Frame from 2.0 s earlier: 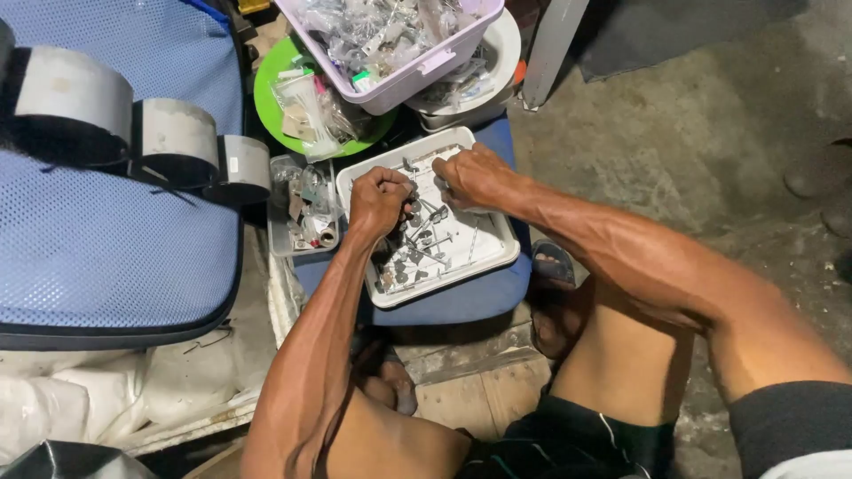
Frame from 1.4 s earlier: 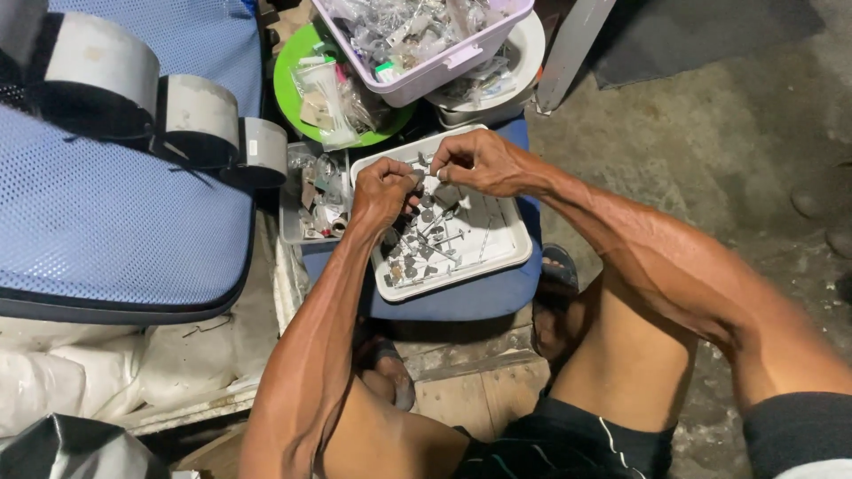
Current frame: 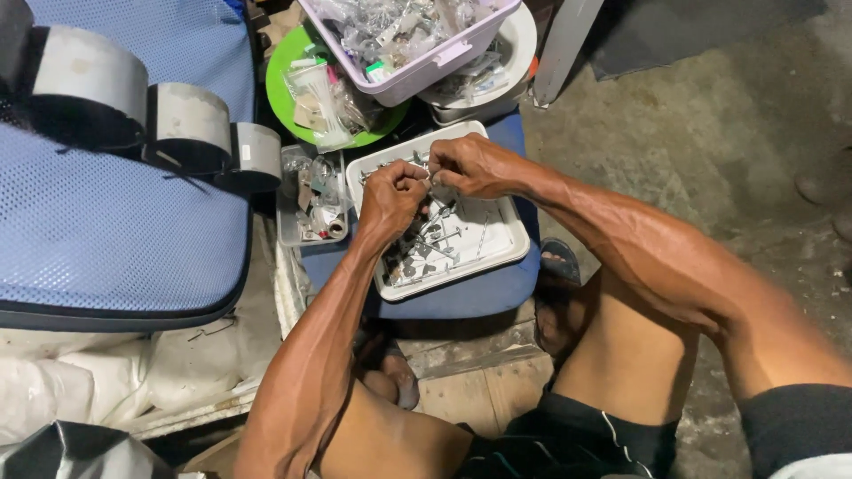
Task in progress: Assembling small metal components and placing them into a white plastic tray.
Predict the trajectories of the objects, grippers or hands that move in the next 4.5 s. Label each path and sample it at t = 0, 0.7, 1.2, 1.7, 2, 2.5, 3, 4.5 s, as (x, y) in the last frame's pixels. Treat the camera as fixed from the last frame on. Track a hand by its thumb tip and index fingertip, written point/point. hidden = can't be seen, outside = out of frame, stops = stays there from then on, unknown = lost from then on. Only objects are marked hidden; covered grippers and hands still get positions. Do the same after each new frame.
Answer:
left hand: (426, 186)/(428, 178) (416, 206)/(418, 199) (408, 182)/(412, 176) (410, 185)/(412, 178) (410, 179)/(412, 174) (407, 169)/(411, 164) (397, 189)/(400, 184) (421, 185)/(420, 183)
right hand: (440, 177)/(439, 172) (432, 167)/(427, 171) (438, 180)/(448, 182) (435, 187)/(448, 188) (434, 184)/(446, 190) (428, 176)/(413, 159) (447, 162)/(442, 148) (427, 179)/(420, 176)

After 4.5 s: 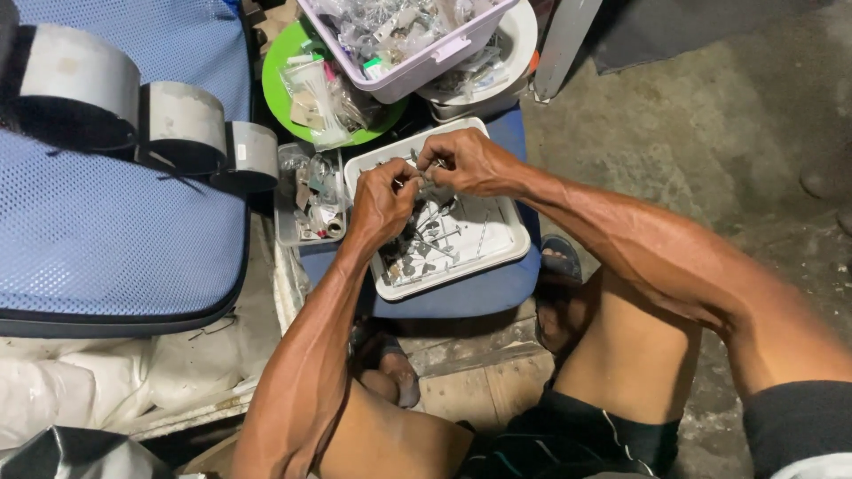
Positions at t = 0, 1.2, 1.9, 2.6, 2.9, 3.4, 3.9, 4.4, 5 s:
small metal pin with disc head: hidden hidden hidden (419, 164) (421, 165) (429, 167) (435, 162) (423, 186) hidden
left hand: (420, 181)/(420, 180) (408, 194)/(406, 192) (411, 173)/(413, 173) (414, 172)/(414, 168) (416, 169)/(415, 166) (421, 178)/(423, 173) (420, 179)/(421, 175) (421, 190)/(416, 186) (392, 215)/(396, 212)
right hand: (426, 175)/(420, 172) (447, 172)/(452, 172) (437, 183)/(452, 183) (430, 179)/(445, 182) (431, 177)/(445, 182) (429, 160)/(435, 160) (426, 177)/(425, 167) (429, 181)/(424, 181) (462, 209)/(446, 207)

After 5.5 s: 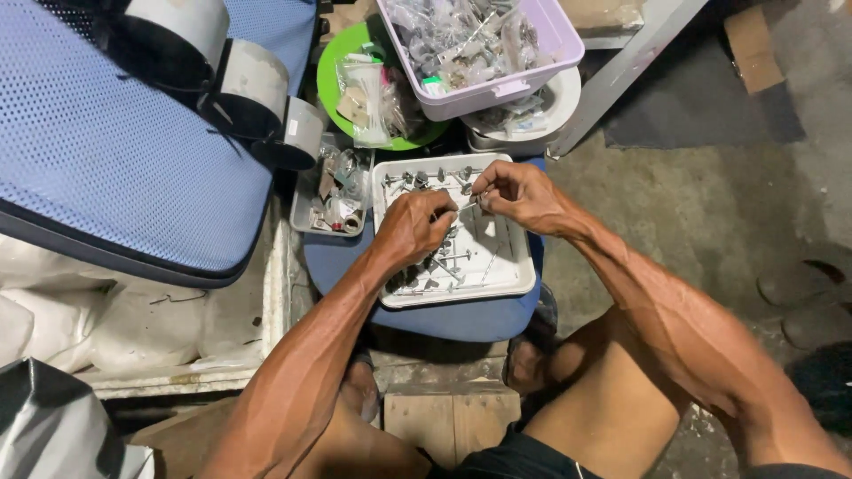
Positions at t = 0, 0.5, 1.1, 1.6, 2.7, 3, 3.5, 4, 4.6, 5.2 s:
small metal pin with disc head: (474, 200) (451, 208) (433, 217) hidden hidden hidden hidden hidden hidden hidden
small metal pin with disc head: hidden hidden hidden hidden (475, 182) (458, 187) (453, 179) (465, 190) (486, 182) hidden
left hand: (449, 214)/(454, 217) (438, 212)/(440, 209) (434, 233)/(435, 223) (424, 199)/(426, 198) (436, 183)/(440, 185) (439, 188)/(441, 187) (434, 182)/(436, 182) (417, 184)/(421, 179) (427, 189)/(426, 186) (448, 210)/(446, 206)
right hand: (487, 202)/(474, 191) (457, 211)/(452, 203) (437, 217)/(441, 214) (486, 192)/(492, 194) (475, 196)/(478, 204) (466, 197)/(466, 201) (455, 199)/(445, 174) (466, 198)/(468, 188) (483, 190)/(483, 187) (475, 213)/(463, 204)

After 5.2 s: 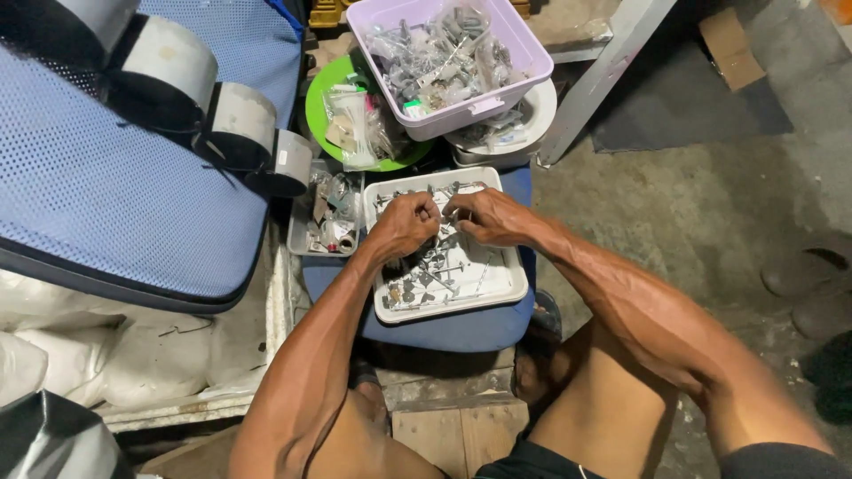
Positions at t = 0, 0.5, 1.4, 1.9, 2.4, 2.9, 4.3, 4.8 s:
left hand: (436, 225)/(435, 221) (429, 222)/(434, 218) (390, 207)/(405, 199) (417, 208)/(416, 203) (444, 245)/(449, 243) (411, 222)/(409, 203) (422, 254)/(429, 228) (416, 243)/(415, 235)
right hand: (461, 226)/(450, 219) (455, 218)/(446, 215) (463, 219)/(457, 211) (457, 226)/(455, 216) (458, 199)/(442, 191) (447, 212)/(441, 200) (452, 275)/(441, 267) (461, 244)/(460, 237)

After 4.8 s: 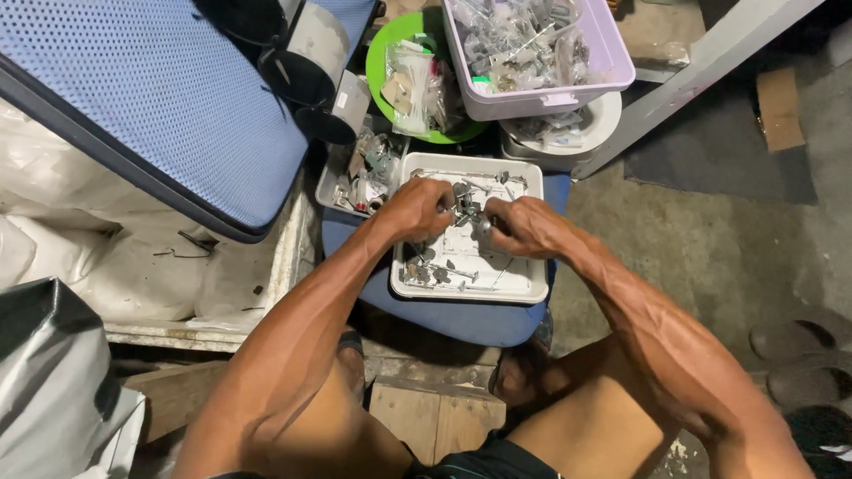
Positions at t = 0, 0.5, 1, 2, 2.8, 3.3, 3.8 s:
small shiny metal component: (485, 220) (523, 193) (504, 206) (502, 211) (490, 222) (500, 189) (515, 192)
left hand: (448, 224)/(448, 216) (426, 254)/(426, 251) (441, 242)/(437, 237) (434, 288)/(431, 275) (452, 226)/(450, 221) (442, 205)/(441, 206) (444, 184)/(444, 180)
right hand: (493, 236)/(494, 229) (521, 202)/(515, 198) (506, 217)/(498, 210) (498, 218)/(500, 221) (485, 228)/(489, 229) (494, 194)/(491, 186) (509, 196)/(507, 188)

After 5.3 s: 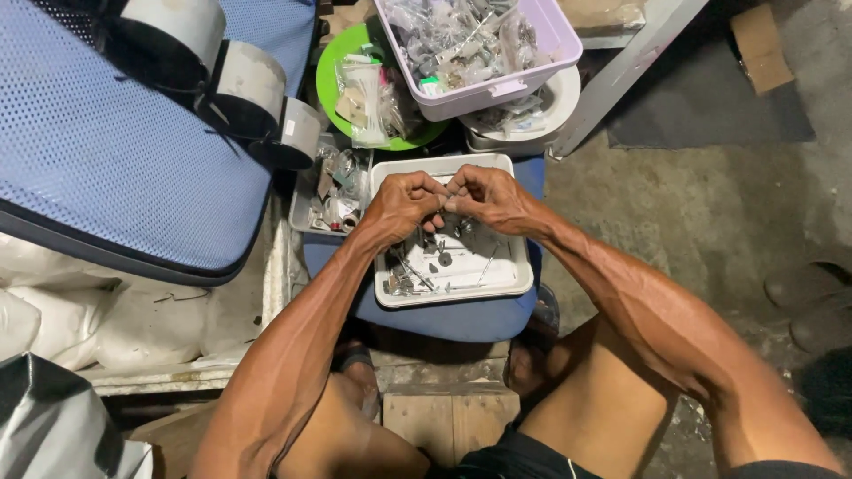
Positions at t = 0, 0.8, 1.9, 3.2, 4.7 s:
left hand: (444, 202)/(448, 196) (438, 235)/(444, 222) (457, 261)/(457, 255) (427, 201)/(427, 203) (416, 219)/(415, 227)
right hand: (450, 206)/(450, 195) (473, 224)/(480, 223) (488, 218)/(484, 212) (455, 213)/(453, 204) (446, 212)/(449, 217)

